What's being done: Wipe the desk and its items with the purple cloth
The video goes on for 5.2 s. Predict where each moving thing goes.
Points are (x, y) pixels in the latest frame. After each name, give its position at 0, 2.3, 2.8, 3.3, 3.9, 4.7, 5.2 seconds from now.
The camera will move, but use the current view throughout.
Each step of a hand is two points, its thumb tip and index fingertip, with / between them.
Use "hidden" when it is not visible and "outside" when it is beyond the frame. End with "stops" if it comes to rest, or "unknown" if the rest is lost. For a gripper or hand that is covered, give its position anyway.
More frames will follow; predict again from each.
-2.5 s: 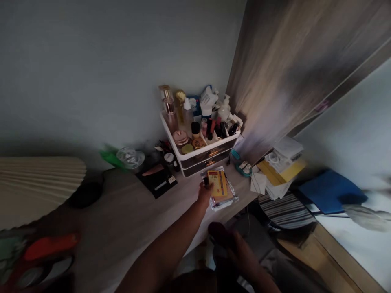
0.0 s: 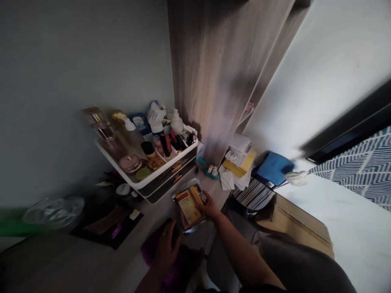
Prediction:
purple cloth: (166, 254) (167, 259) (164, 275) (198, 181) (197, 168) (183, 186) (170, 195)
stack of yellow booklets and packets: (190, 207) (240, 143) stops
left hand: (176, 236)/(174, 222) outside/(134, 290) unknown
right hand: (197, 207)/(202, 191) (160, 289)/(149, 259) (166, 287)/(159, 268) (204, 166)/(205, 158) (196, 157)/(194, 145) (181, 166)/(176, 157) (166, 178)/(160, 169)

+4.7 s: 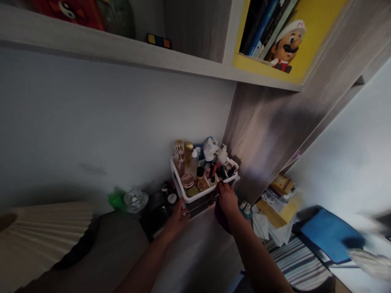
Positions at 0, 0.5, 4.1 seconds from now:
purple cloth: (221, 212) (210, 216) (181, 232)
right hand: (223, 192)/(219, 182) (210, 199)/(206, 189) (187, 211)/(181, 197)

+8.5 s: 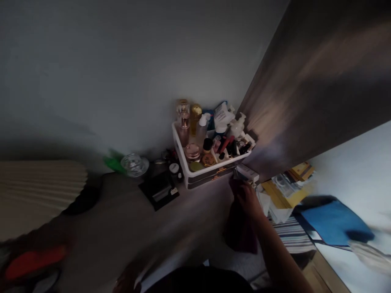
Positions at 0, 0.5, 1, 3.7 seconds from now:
purple cloth: (240, 221) (219, 208) (173, 249) (157, 194)
right hand: (240, 197)/(239, 188) (216, 195)/(220, 185) (168, 248)/(158, 234) (161, 191)/(155, 186)

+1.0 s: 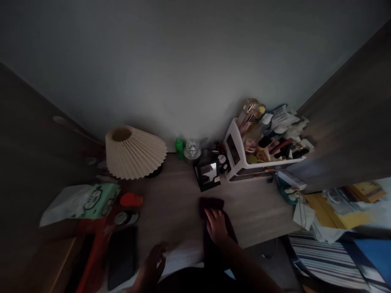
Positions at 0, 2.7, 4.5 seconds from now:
purple cloth: (215, 224) (208, 174) (208, 177)
left hand: (169, 246)/(172, 241) (202, 185)/(204, 181) (206, 181)/(205, 179)
right hand: (210, 222)/(203, 208) (212, 172)/(207, 167) (213, 173)/(215, 164)

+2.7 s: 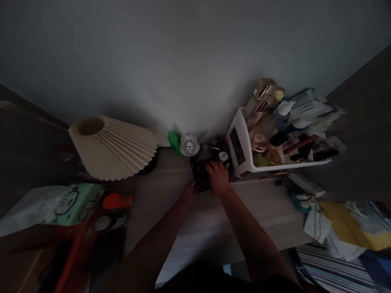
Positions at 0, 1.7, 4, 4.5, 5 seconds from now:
purple cloth: (206, 175) (206, 178) (212, 189) (216, 206) (207, 236)
right hand: (211, 173)/(205, 167) (212, 174)/(215, 163) (220, 179)/(216, 176) (218, 188)/(216, 187) (207, 224)/(203, 217)

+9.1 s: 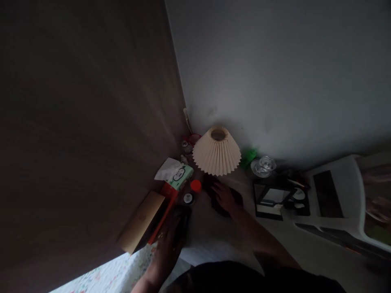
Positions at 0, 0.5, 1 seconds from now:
purple cloth: (224, 199) (219, 190) (214, 183)
left hand: (176, 238)/(178, 219) (192, 211)/(196, 195) (186, 220)/(186, 206)

